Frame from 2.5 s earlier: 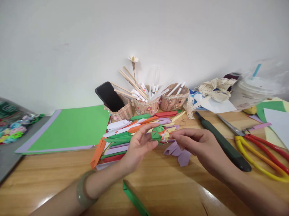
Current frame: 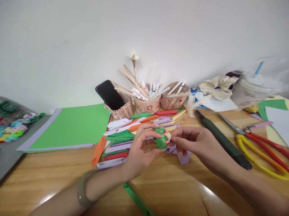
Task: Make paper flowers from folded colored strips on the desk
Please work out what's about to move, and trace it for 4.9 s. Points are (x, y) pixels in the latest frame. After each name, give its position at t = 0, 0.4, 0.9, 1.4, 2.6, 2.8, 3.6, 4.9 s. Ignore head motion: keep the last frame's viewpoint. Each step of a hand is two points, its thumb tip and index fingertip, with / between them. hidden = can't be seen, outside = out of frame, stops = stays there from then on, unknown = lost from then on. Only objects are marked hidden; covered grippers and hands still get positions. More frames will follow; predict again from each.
left hand: (163, 151)/(161, 138) (163, 149)/(160, 137) (162, 149)/(166, 142) (161, 149)/(164, 141) (162, 149)/(162, 139) (162, 150)/(163, 142) (163, 151)/(162, 141) (163, 149)/(161, 138)

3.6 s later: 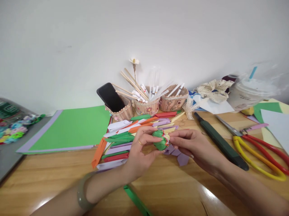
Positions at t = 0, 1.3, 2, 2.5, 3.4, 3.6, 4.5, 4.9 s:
left hand: (162, 152)/(162, 142) (162, 150)/(161, 140) (163, 152)/(162, 142) (163, 151)/(161, 141) (165, 151)/(161, 142) (166, 151)/(161, 143) (157, 134)/(162, 131) (155, 132)/(165, 136)
right hand: (167, 138)/(166, 144) (167, 137)/(169, 145) (165, 141)/(169, 145) (166, 141)/(167, 145) (166, 143)/(170, 147) (164, 143)/(170, 147) (168, 138)/(169, 140) (166, 145)/(162, 134)

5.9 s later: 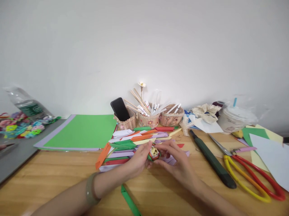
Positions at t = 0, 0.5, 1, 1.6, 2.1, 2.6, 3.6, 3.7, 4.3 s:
multicolored paper flower: (154, 153) (155, 152) (160, 146) (98, 127) (93, 126) stops
folded green paper strip: (131, 202) (131, 202) (131, 202) (131, 202) (131, 202) (124, 191) hidden hidden hidden
folded orange paper strip: (103, 155) (103, 155) (103, 155) (103, 155) (103, 155) (103, 155) (118, 145) (118, 145) (116, 148)
left hand: (153, 140)/(159, 150) (147, 135)/(164, 142) (160, 154)/(158, 136) (99, 126)/(98, 123) (89, 121)/(88, 118) (101, 162)/(107, 146) (138, 156)/(146, 145) (141, 155)/(150, 146) (133, 132)/(139, 131)
right hand: (156, 159)/(153, 148) (155, 162)/(154, 141) (160, 154)/(161, 134) unknown

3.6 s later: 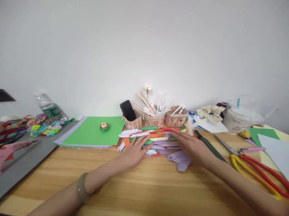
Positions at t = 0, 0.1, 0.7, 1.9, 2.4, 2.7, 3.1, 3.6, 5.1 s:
folded green paper strip: hidden hidden hidden (153, 140) (158, 150) (159, 153) (160, 160) (180, 132) (153, 135)
folded orange paper strip: (127, 143) (128, 142) (127, 142) (127, 142) (127, 142) (127, 142) (127, 142) (127, 142) (147, 132)
left hand: (146, 154)/(153, 144) (148, 153)/(157, 145) (141, 131)/(146, 130) (154, 134)/(155, 134) (160, 141)/(161, 144) (162, 144)/(162, 148) (163, 146)/(164, 156) (155, 141)/(159, 143) (151, 135)/(152, 137)
right hand: (181, 141)/(170, 134) (179, 138)/(171, 132) (165, 129)/(161, 128) (160, 155)/(155, 154) unknown

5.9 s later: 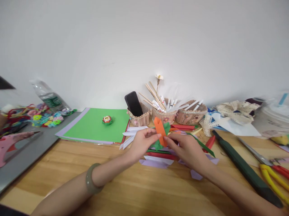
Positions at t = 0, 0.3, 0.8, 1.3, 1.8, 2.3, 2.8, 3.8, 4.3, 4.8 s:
folded green paper strip: (164, 131) (159, 130) (159, 130) (160, 130) (159, 129) (162, 134) (163, 147) hidden hidden hidden
folded orange paper strip: (160, 131) (164, 131) (163, 133) (164, 140) (163, 144) (165, 142) (164, 143) (155, 130) (155, 128) hidden
folded red paper strip: (163, 155) (163, 155) (163, 155) (163, 155) (163, 155) (163, 155) (163, 155) (157, 156) (169, 138) (163, 138)
left hand: (163, 135)/(162, 135) (163, 137)/(156, 130) (165, 141)/(163, 132) (165, 141)/(165, 135) (163, 137)/(162, 135) (167, 142)/(168, 139) (166, 142)/(167, 137) (155, 128)/(154, 127) (155, 129)/(155, 126) (163, 136)/(161, 132)
right hand: (165, 138)/(170, 148) (167, 137)/(170, 149) (165, 143)/(169, 154) (166, 147)/(166, 153) (164, 142)/(167, 148) (165, 140)/(170, 146) (163, 140)/(166, 147) (169, 152)/(169, 155) (172, 139)/(176, 143) (166, 142)/(168, 143)

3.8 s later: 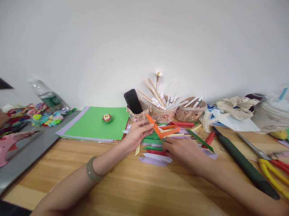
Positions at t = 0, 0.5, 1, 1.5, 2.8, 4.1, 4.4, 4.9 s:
folded red paper strip: (157, 152) (168, 134) (163, 133) (162, 135) (153, 125) hidden hidden hidden
folded purple paper strip: (154, 161) (154, 161) (154, 161) (154, 161) (154, 161) (161, 132) (161, 133) (161, 136)
folded white paper strip: (158, 157) (158, 157) (158, 157) (158, 157) (155, 164) (158, 158) stops
left hand: (155, 125)/(154, 124) (155, 126)/(155, 123) (162, 133)/(161, 129) (164, 136)/(164, 133) (153, 124)/(154, 120) (161, 132)/(161, 130) stops
right hand: (169, 148)/(169, 152) (172, 136)/(175, 139) (166, 138)/(168, 139) (164, 140)/(168, 143) (163, 158)/(162, 162) (163, 134)/(166, 138) (163, 136)/(160, 139) (162, 139)/(164, 144)

